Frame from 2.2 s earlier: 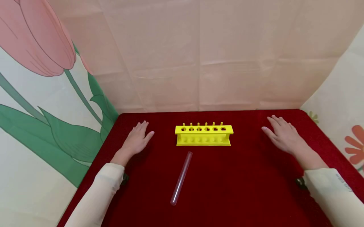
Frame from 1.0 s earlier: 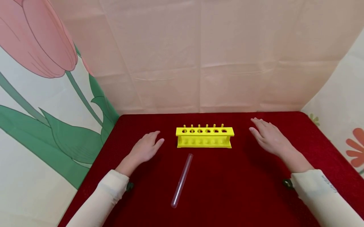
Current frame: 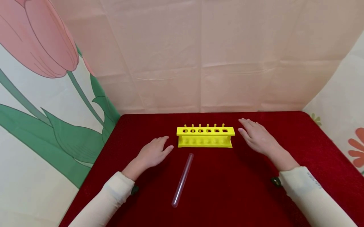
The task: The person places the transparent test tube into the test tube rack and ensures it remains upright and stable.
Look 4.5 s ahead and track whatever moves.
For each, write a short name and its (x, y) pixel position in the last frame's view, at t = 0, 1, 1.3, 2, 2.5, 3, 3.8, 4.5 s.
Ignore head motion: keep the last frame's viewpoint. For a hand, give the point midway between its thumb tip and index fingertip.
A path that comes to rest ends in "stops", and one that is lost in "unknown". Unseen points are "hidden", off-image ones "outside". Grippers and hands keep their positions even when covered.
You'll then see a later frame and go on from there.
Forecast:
left hand: (176, 142) (183, 148) (187, 153) (190, 160) (191, 167) (194, 170) stops
right hand: (247, 126) (239, 127) (237, 127) stops

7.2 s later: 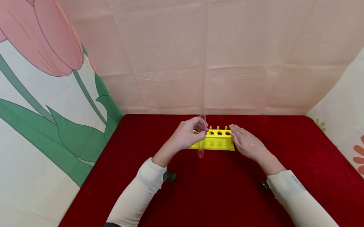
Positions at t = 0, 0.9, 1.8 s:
transparent test tube: (202, 135) (212, 127) (218, 124)
left hand: (213, 131) (224, 123) (231, 117)

